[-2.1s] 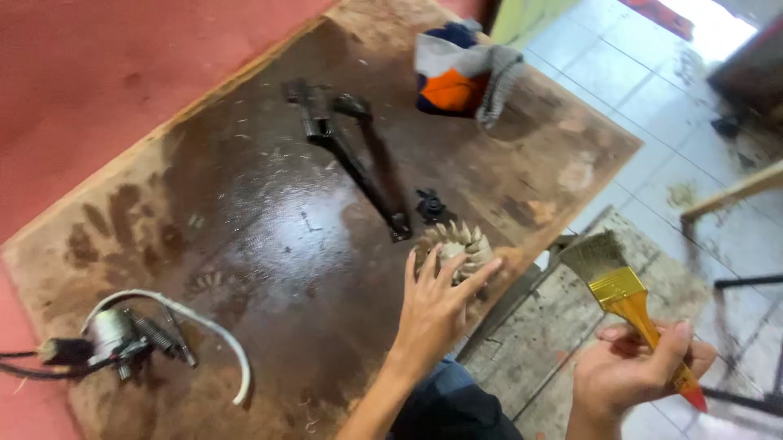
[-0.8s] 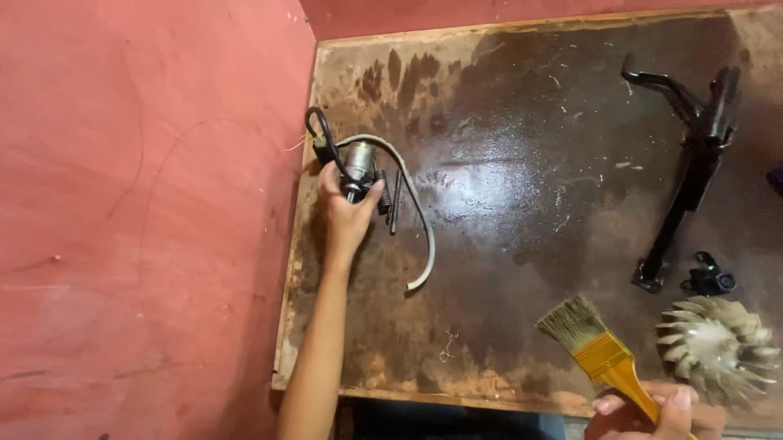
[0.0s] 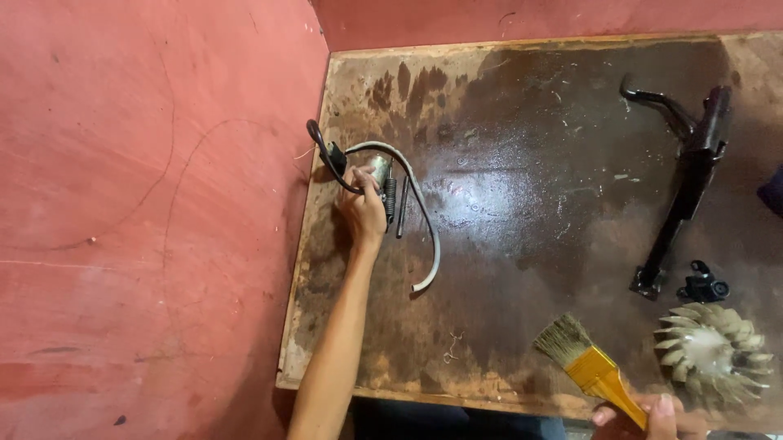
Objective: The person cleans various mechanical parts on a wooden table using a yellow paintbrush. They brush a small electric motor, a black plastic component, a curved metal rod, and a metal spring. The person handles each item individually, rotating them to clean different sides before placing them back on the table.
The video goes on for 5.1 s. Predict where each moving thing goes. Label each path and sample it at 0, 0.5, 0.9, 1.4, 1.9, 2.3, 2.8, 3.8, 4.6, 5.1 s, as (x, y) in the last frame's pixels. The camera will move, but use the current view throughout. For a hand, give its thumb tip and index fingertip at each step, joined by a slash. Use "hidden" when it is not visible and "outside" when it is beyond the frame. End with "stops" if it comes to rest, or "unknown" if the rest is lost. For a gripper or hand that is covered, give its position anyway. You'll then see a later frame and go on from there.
yellow paintbrush with red tip: (598, 376) (596, 384) (593, 378) (576, 376) (568, 366) (539, 343) (502, 295) (508, 282) (524, 270) (503, 287)
small silver electric motor with black cable and connector: (374, 175) (394, 213) (418, 265) (494, 272) (472, 269) (469, 268) (465, 254) (463, 241) stops
left hand: (358, 168)/(373, 174) (361, 139)/(387, 148) (421, 143)/(450, 174) (495, 194)/(517, 219) (426, 203)/(445, 226) (459, 267)/(453, 256) (440, 235)/(442, 237) (434, 224)/(441, 241) stops
right hand: (669, 406)/(651, 418) (660, 409)/(638, 422) (661, 403)/(647, 421) (639, 397)/(626, 412) (629, 385)/(619, 403) (586, 354)/(575, 363) (521, 311)/(516, 308) (520, 297)/(518, 290) (535, 282)/(528, 282) (523, 302)/(519, 299)

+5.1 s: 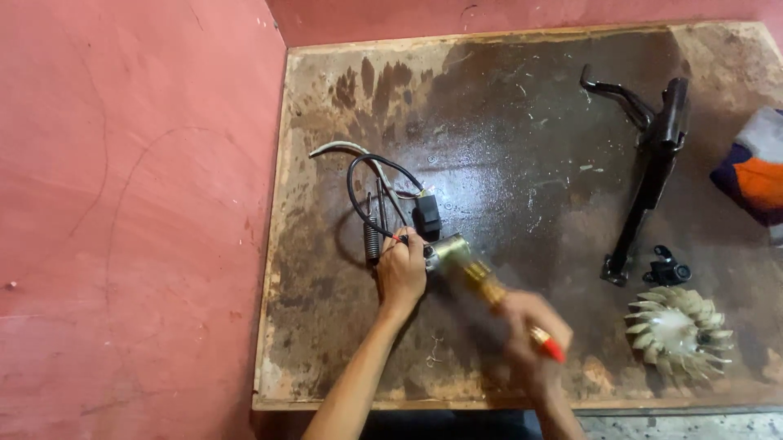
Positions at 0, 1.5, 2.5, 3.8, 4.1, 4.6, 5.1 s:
yellow paintbrush with red tip: (488, 290) (503, 314) (515, 286) (523, 290) (512, 291) (505, 282) (509, 298)
small silver electric motor with black cable and connector: (447, 252) (457, 279) (453, 271) (456, 277) (451, 263) (450, 272) (447, 271)
left hand: (411, 231)/(419, 246) (441, 285)/(435, 271) (430, 273)/(428, 251) (441, 279)/(431, 260) (419, 255)/(428, 264) (383, 255)/(406, 271) (388, 254)/(410, 281)
right hand: (509, 304)/(504, 302) (534, 311)/(526, 317) (536, 285)/(527, 291) (548, 292)/(538, 295) (537, 295)/(527, 294) (528, 287)/(520, 289) (547, 296)/(535, 298)

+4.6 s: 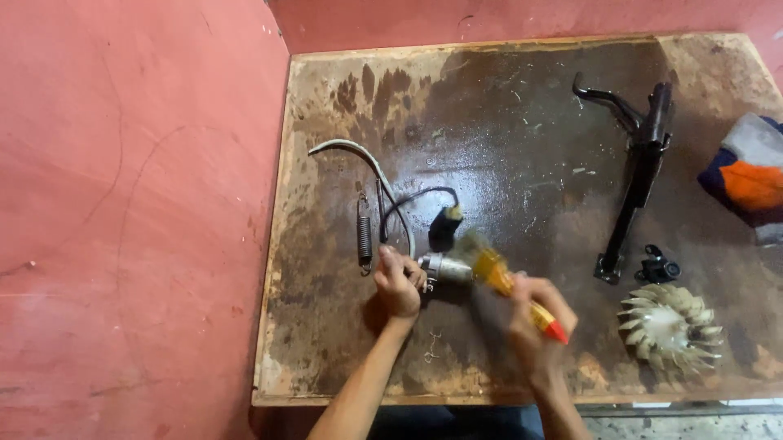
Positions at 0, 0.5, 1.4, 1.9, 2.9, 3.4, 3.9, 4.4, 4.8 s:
yellow paintbrush with red tip: (499, 276) (503, 292) (495, 281) (504, 282) (497, 294) (490, 302) (464, 302) (483, 291) (467, 302)
small silver electric motor with black cable and connector: (447, 269) (443, 267) (443, 269) (450, 270) (448, 256) stops
left hand: (382, 251)/(404, 268) (387, 250)/(407, 277) (389, 249)/(411, 280) (391, 249)/(412, 279) (437, 244)/(434, 243) (420, 233)/(421, 245) (411, 223)/(420, 229) stops
right hand: (521, 280)/(514, 283) (539, 290)/(528, 292) (522, 289)/(515, 300) (526, 291)/(519, 292) (515, 304)/(506, 301) (512, 312)/(507, 309) (477, 326)/(473, 318) (496, 308)/(492, 306) (482, 322)/(479, 316)

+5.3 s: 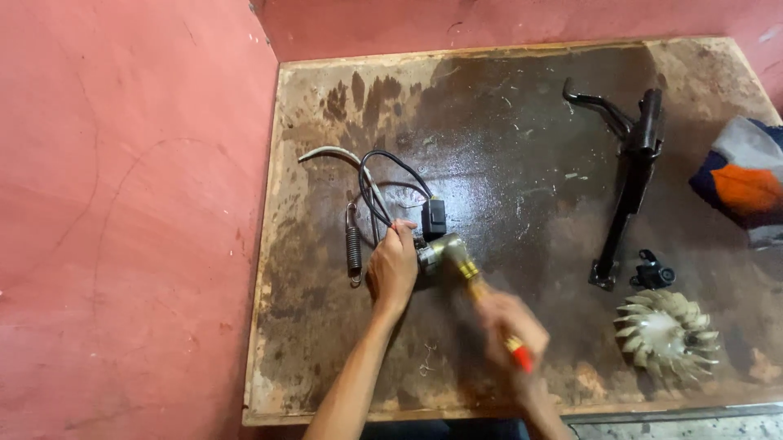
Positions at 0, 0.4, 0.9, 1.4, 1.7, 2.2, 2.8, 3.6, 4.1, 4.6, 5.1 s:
yellow paintbrush with red tip: (477, 287) (469, 295) (472, 292) (484, 288) (503, 276) (475, 296) (458, 303) (456, 311) (487, 292) (509, 285) (494, 305)
small silver electric motor with black cable and connector: (440, 253) (445, 254) (443, 249) (439, 252) (443, 255) (443, 256) (442, 259) (445, 266) (441, 272) stops
left hand: (401, 224)/(410, 229) (403, 224)/(413, 229) (403, 221)/(413, 228) (401, 222)/(411, 230) (404, 223)/(414, 229) (402, 226)/(413, 234) (403, 227)/(413, 235) (410, 233)/(416, 237) (417, 237)/(422, 239) (415, 242)/(418, 236) (418, 247)/(422, 252)
right hand: (488, 315)/(484, 312) (486, 317)/(484, 311) (491, 323)/(479, 312) (503, 297)/(495, 292) (522, 288)/(512, 282) (489, 311)/(487, 311) (489, 320)/(481, 316) (468, 332)/(465, 324) (495, 314)/(493, 315) (520, 301)/(511, 293) (512, 315)/(502, 315)

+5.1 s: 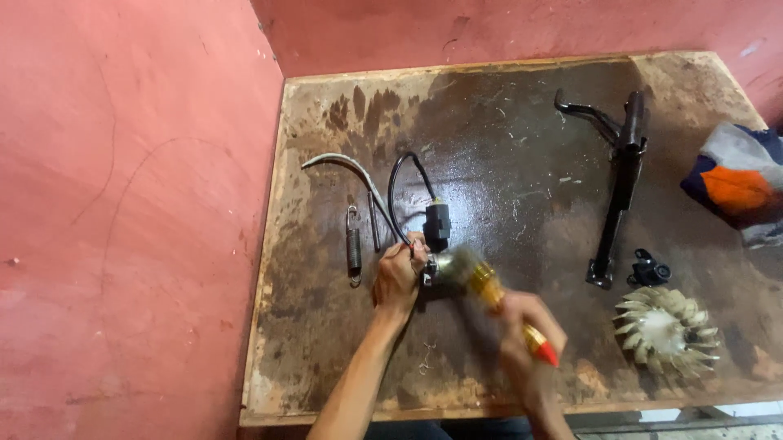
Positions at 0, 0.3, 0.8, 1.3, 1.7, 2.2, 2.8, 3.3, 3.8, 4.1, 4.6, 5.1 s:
yellow paintbrush with red tip: (492, 293) (488, 301) (493, 312) (476, 320) (493, 288) (506, 293) (485, 304) (491, 282) (510, 297) (502, 285) (497, 290) (468, 297)
small silver electric motor with black cable and connector: (442, 268) (437, 270) (441, 273) (450, 279) (450, 284) (450, 283) (451, 259) (442, 251) (446, 275) (447, 262) stops
left hand: (419, 242)/(423, 249) (418, 248)/(423, 243) (437, 276)/(428, 248) (422, 290)/(421, 261) (432, 298)/(430, 270) (427, 291)/(426, 263) (443, 260)/(393, 217) (443, 280)/(434, 232) (438, 304)/(426, 263) (433, 261)/(433, 245) (425, 238)/(427, 246) (419, 233)/(431, 230)
right hand: (510, 302)/(500, 303) (505, 310)/(497, 308) (512, 317)/(506, 322) (502, 327)/(496, 328) (508, 300)/(501, 305) (522, 308)/(516, 308) (502, 320)/(499, 317) (504, 297)/(497, 295) (534, 311)/(523, 306) (516, 295)/(511, 290) (512, 303)/(504, 304) (482, 310)/(478, 308)

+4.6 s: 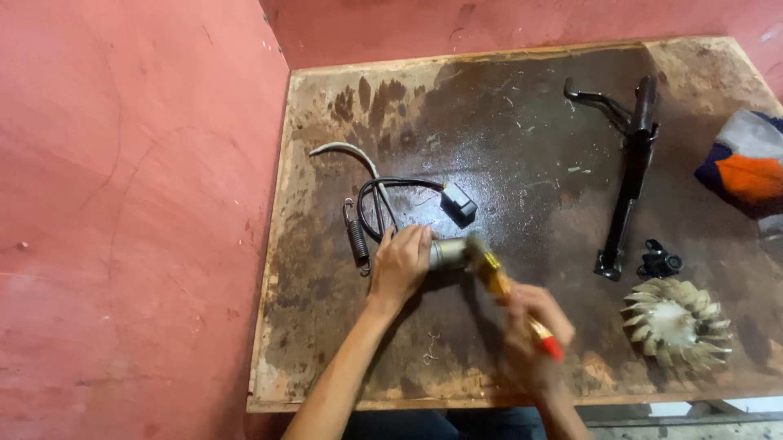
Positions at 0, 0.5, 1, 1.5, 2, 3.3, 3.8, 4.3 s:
yellow paintbrush with red tip: (498, 284) (468, 290) (490, 265) (496, 277) (468, 301) (485, 292) (489, 286) (463, 306)
left hand: (426, 232)/(429, 240) (420, 226)/(433, 224) (419, 228)/(432, 223) (417, 227)/(432, 224) (420, 230)/(434, 225) (415, 227)/(430, 224) (413, 229)/(429, 228) (421, 248)/(428, 240)
right hand: (513, 296)/(505, 297) (483, 304)/(479, 301) (505, 279)/(498, 279) (512, 292)/(504, 289) (494, 301)/(491, 296) (505, 303)/(502, 297) (515, 293)/(502, 291) (487, 318)/(481, 317)

